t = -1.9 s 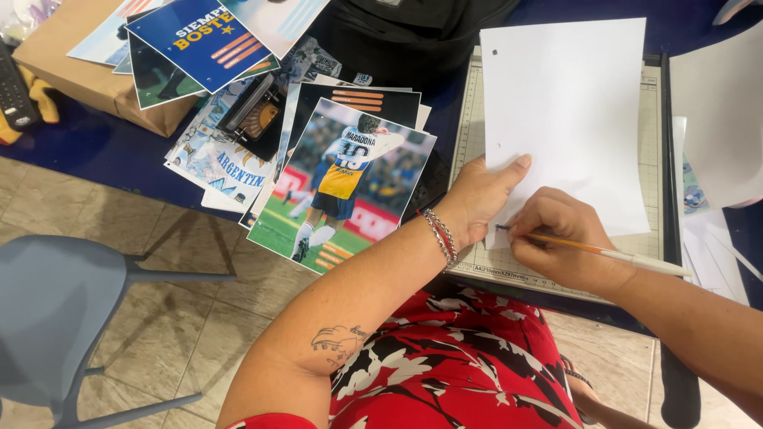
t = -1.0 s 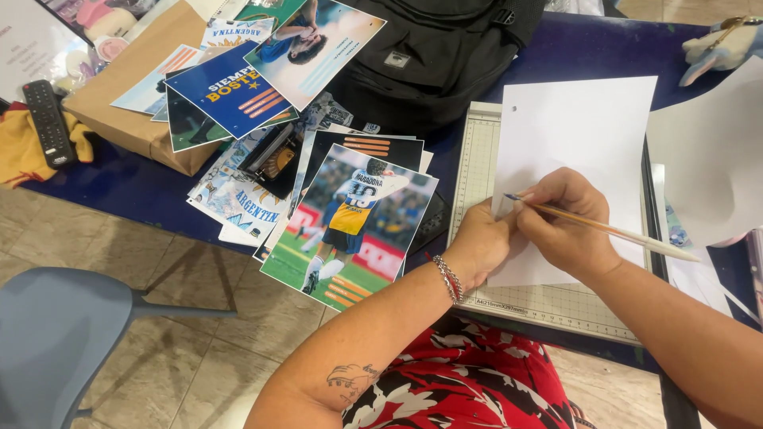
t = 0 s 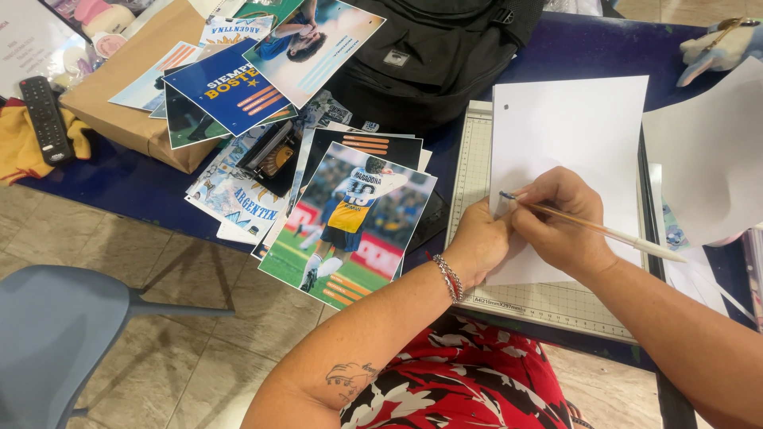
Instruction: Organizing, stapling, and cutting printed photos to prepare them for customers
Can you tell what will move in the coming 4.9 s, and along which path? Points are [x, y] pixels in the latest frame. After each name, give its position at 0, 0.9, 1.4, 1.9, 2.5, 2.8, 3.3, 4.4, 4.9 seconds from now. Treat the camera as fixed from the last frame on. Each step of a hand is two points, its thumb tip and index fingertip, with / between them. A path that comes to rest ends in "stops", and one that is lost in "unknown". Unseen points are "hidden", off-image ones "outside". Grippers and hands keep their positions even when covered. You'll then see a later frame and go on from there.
white-backed photo of a waving man in a blue and yellow jersey: [568, 176] [568, 177] [575, 187] [576, 221] [587, 229] [582, 271] [705, 323] [676, 343] [679, 343]
orange pen with white cap: [593, 226] [594, 227] [739, 217] [717, 255] [699, 280] [734, 283] [628, 335] [634, 335] [636, 334]
left hand: [521, 198]/[530, 205] [524, 199]/[533, 204] [518, 211]/[517, 225] [474, 168]/[486, 164] [494, 184]/[473, 200] [496, 189]/[477, 205] [523, 226]/[536, 198] [525, 236]/[546, 201] [525, 237]/[545, 201]
right hand: [518, 205]/[530, 202] [520, 205]/[531, 199] [640, 175]/[646, 168] [635, 210]/[658, 191] [666, 204]/[706, 173] [746, 209]/outside [539, 235]/[560, 241] [537, 227]/[553, 241] [538, 228]/[553, 240]

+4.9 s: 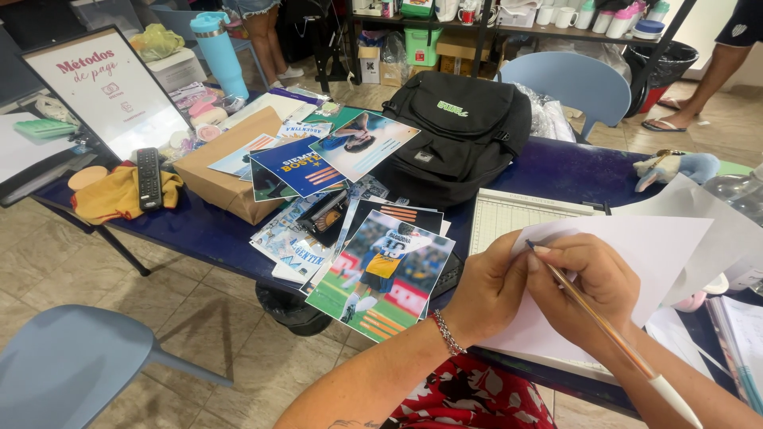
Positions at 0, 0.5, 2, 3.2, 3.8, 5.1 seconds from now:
white sheet with small pen marks: hidden hidden hidden [530, 273] [466, 257] [468, 270]
white-backed photo of a waving man in a blue and yellow jersey: [608, 274] [515, 259] [424, 249] stops
orange pen with white cap: [610, 331] [653, 285] [481, 301] [700, 352] stops
small black stapler: hidden hidden outside [756, 394] [523, 384] [539, 366]
left hand: [526, 259]/[538, 238] [446, 225]/[454, 208] unknown
right hand: [535, 254]/[545, 259] [618, 228]/[637, 204] [493, 265]/[482, 250] outside/[759, 381] [505, 413]/[496, 384] [517, 389]/[503, 378]

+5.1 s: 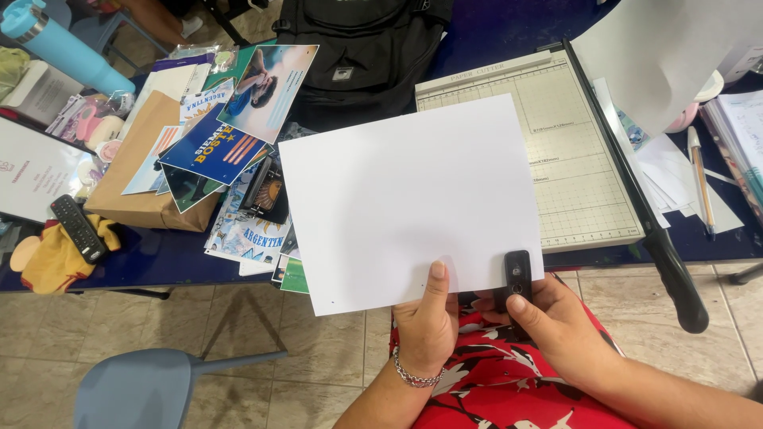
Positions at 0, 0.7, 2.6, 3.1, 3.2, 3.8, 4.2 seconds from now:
white sheet with small pen marks: [411, 203] [449, 245] [526, 190] [513, 193] [498, 207] [470, 190] [488, 185]
small black stapler: [517, 278] [516, 283] [538, 266] [550, 265] [548, 279] [558, 282] [509, 292]
left hand: [442, 266]/[447, 251] [507, 302]/[515, 332] unknown
right hand: [510, 296]/[496, 286] [511, 302]/[510, 306] [499, 271]/[510, 290] [519, 273]/[505, 280] [519, 291]/[499, 274] [547, 304]/[526, 306] [502, 308]/[489, 292]

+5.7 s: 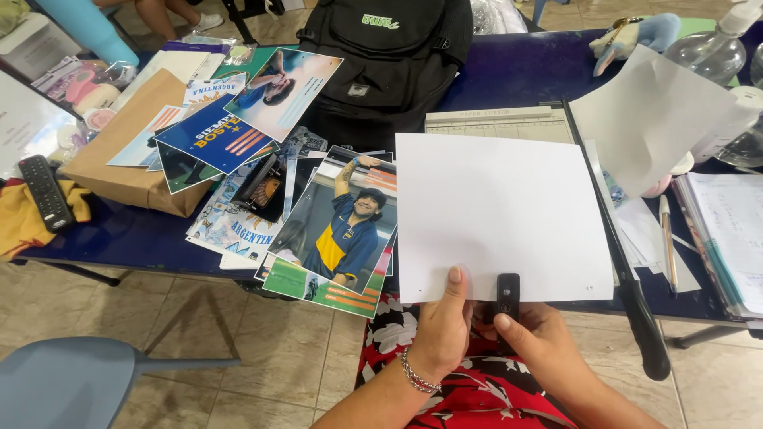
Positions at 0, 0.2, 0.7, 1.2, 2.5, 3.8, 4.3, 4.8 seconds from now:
white sheet with small pen marks: [501, 219] [498, 219] [497, 222] [496, 225] [533, 223] [481, 225] [475, 224] [471, 222]
small black stapler: [508, 298] [508, 297] [505, 298] [506, 298] [534, 282] [514, 303] stops
left hand: [455, 267]/[495, 269] [453, 267]/[488, 260] [453, 271]/[480, 262] [455, 274]/[485, 265] [414, 320]/[469, 266] [424, 250]/[409, 212] [421, 254]/[403, 214] [423, 256]/[401, 214]
right hand: [496, 317]/[486, 326] [497, 315]/[488, 329] [494, 316]/[482, 328] [494, 316]/[494, 338] [518, 300]/[515, 310] [507, 321]/[498, 343] [497, 324]/[493, 335] [501, 324]/[498, 336]

